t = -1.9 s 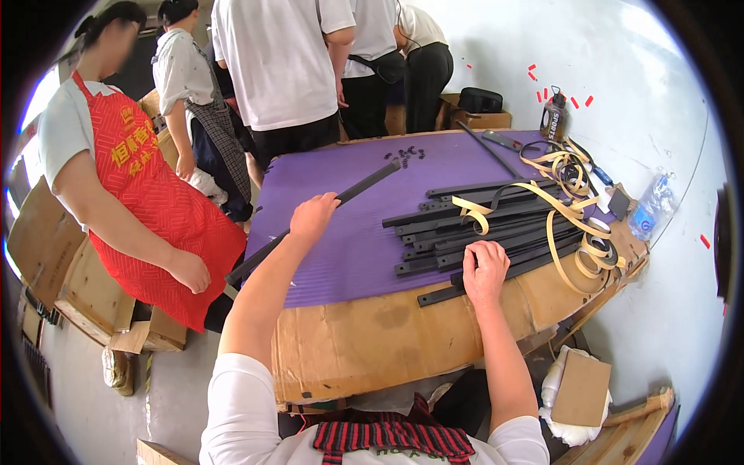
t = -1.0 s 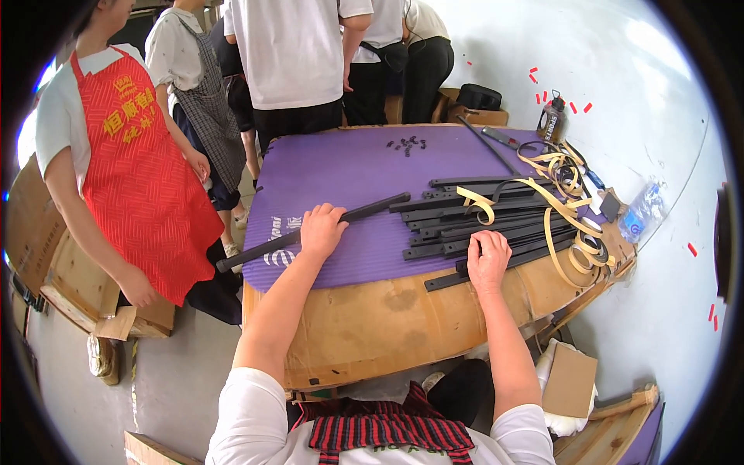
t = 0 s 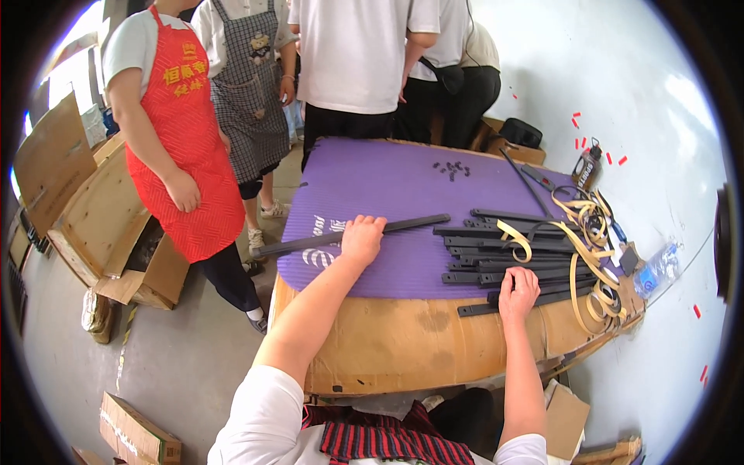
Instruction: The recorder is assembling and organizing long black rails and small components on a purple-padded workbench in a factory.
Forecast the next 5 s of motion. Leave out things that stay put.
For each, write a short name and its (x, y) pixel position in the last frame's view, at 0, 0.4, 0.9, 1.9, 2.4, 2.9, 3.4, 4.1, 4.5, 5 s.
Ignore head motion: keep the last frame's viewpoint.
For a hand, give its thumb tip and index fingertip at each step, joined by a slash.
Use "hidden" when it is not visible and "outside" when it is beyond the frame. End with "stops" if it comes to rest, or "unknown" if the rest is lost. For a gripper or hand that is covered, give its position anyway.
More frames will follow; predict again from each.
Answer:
left hand: (380, 236)/(382, 223) (381, 235)/(391, 225) (383, 235)/(392, 227) outside outside outside outside (537, 431)/(537, 421) (528, 437)/(534, 422) (502, 433)/(522, 418)

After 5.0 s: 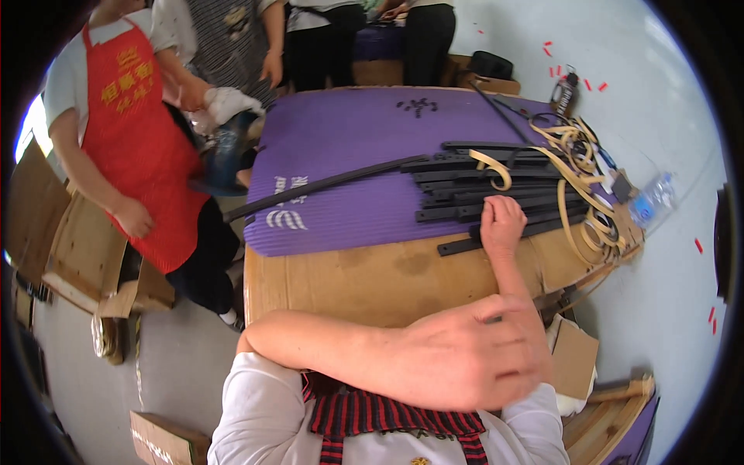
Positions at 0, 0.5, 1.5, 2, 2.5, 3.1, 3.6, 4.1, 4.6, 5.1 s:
long black rail: (525, 230) (525, 230) (525, 230) (525, 230) (525, 230) (525, 230) (525, 230) (525, 230) (521, 240) (449, 134)
left hand: (503, 387)/(524, 369) (438, 259)/(441, 254) (440, 257)/(438, 253) (443, 258)/(441, 253) (420, 226)/(419, 224) (411, 237)/(416, 221) (418, 251)/(429, 228) (414, 248)/(416, 230) (430, 280)/(422, 274) (424, 227)/(411, 229)
right hand: (489, 204)/(490, 201) (487, 220)/(496, 203) (440, 214)/(450, 198) (444, 216)/(454, 200) (415, 249)/(427, 231) (418, 248)/(424, 236) (437, 251)/(436, 235) (437, 248)/(438, 229) (472, 269)/(473, 258) (426, 163)/(417, 159)

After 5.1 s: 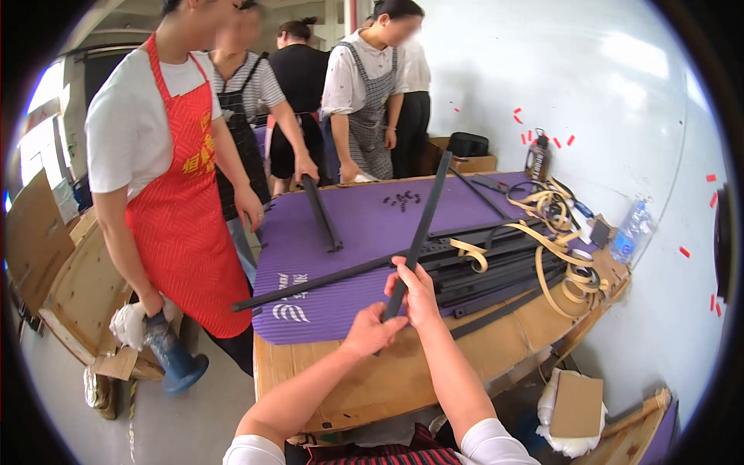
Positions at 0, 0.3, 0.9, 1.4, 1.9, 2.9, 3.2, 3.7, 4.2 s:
long black rail: (418, 238) (407, 241) (405, 249) (396, 262) (407, 261) (474, 340) (508, 306) (490, 314) (490, 314)
left hand: (404, 320)/(394, 323) (412, 330)/(401, 328) (413, 331)/(399, 330) (418, 329)/(407, 326) (418, 333)/(412, 329) (425, 396)/(411, 394) (421, 332)/(414, 338) (402, 329)/(398, 327) (409, 326)/(404, 324)
right hand: (402, 265)/(394, 262) (395, 276)/(389, 272) (390, 282)/(388, 275) (389, 282)/(385, 280) (396, 282)/(392, 281) (450, 341)/(443, 340) (497, 291)/(491, 299) (447, 278)/(444, 272) (454, 254)/(452, 247)

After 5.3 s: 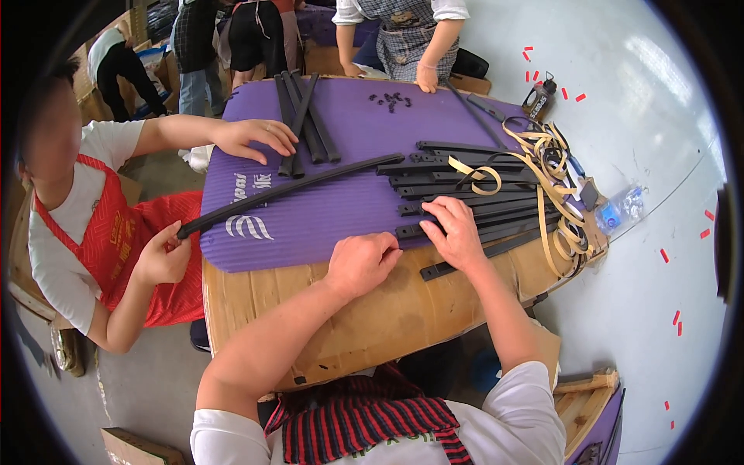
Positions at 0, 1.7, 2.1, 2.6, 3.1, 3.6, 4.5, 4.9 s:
long black rail: (471, 148) (473, 150) (468, 143) (469, 143) (470, 143) (471, 142) (462, 135) (462, 135)
left hand: (396, 253)/(390, 250) (393, 259)/(389, 257) (400, 267)/(393, 266) (401, 268)/(395, 267) (403, 268)/(397, 267) (407, 280)/(403, 277) stops
right hand: (427, 225)/(430, 208) (460, 159)/(470, 152) (434, 139)/(447, 143) (445, 146)/(455, 135) (441, 161)/(449, 150) (438, 143)/(452, 146) (417, 170)/(415, 157) (414, 169)/(419, 159)

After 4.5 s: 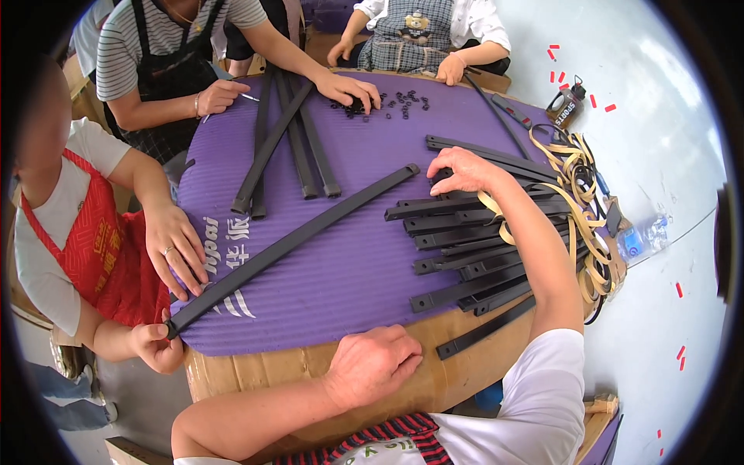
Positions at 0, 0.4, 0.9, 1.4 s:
right hand: (434, 195)/(432, 176) (431, 193)/(436, 179) (441, 200)/(437, 185) (451, 201)/(440, 188)

